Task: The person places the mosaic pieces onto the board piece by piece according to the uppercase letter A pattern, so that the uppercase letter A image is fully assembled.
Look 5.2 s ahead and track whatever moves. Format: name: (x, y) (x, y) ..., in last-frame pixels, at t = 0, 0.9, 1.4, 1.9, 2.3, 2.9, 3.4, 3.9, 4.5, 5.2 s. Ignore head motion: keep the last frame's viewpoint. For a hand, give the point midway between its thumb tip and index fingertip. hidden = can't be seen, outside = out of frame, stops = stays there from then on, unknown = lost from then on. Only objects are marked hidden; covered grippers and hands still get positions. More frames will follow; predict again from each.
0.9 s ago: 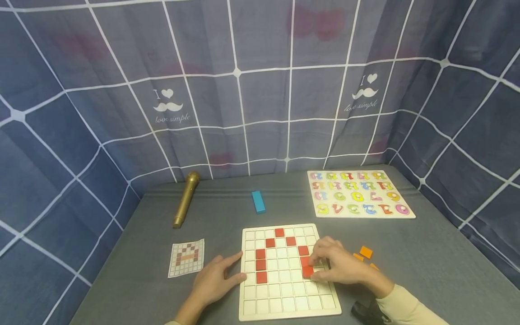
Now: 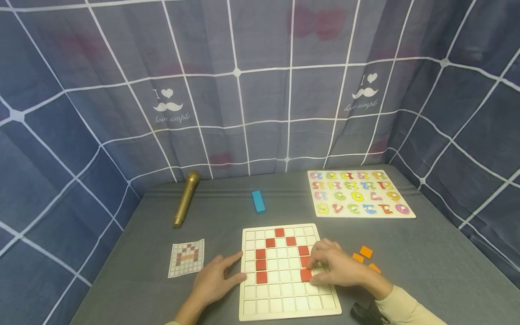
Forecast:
orange square mosaic tile: (366, 252) (366, 252) (366, 252) (366, 252) (366, 252) (366, 253) (366, 253) (366, 252) (366, 251) (338, 247)
right hand: (309, 280) (310, 279) (308, 279) (304, 281) (307, 280) (328, 264) (369, 259) (367, 257) (369, 258) (342, 252)

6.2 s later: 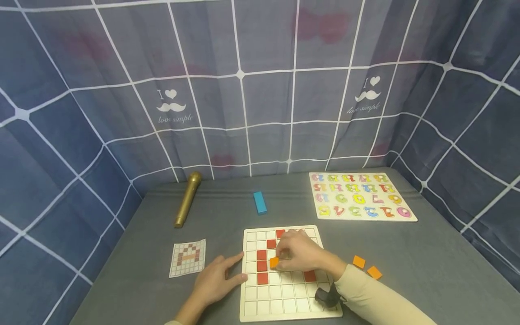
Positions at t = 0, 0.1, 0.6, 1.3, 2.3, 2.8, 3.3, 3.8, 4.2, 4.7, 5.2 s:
right hand: (277, 267) (276, 267) (276, 269) (276, 270) (277, 270) (277, 270) (334, 259) (358, 269) (354, 263) (360, 266) (362, 264)

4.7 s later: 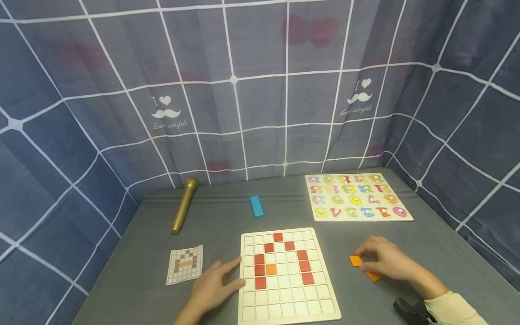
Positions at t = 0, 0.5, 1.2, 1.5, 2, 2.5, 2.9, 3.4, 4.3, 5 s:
orange square mosaic tile: (356, 261) (356, 258) (331, 248) (321, 247) (315, 248) (309, 251) (300, 255) (287, 261) (283, 266) (282, 268)
right hand: (357, 266) (359, 264) (334, 254) (324, 252) (319, 252) (312, 257) (303, 260) (291, 266) (287, 270) (286, 273)

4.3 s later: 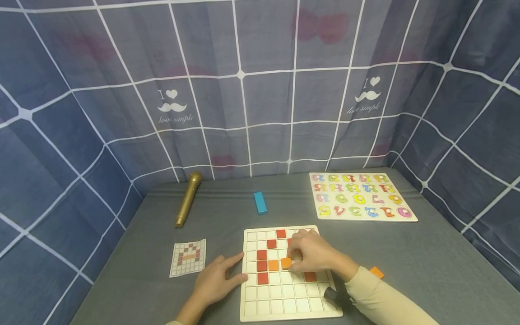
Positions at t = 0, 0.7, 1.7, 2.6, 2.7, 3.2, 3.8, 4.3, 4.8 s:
orange square mosaic tile: (377, 272) (377, 272) (377, 272) (377, 274) (377, 274) (377, 274) (380, 272) (377, 271) (352, 261)
right hand: (289, 267) (289, 270) (294, 267) (372, 278) (374, 278) (374, 280) (378, 279) (378, 276) (355, 265)

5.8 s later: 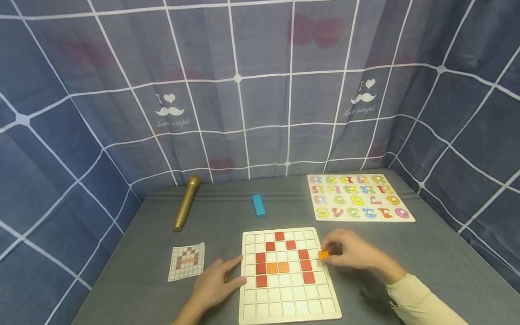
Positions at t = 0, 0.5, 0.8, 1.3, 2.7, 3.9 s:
orange square mosaic tile: (323, 255) (306, 258) (300, 261) (296, 264) stops
right hand: (324, 260) (308, 263) (302, 266) (298, 268) stops

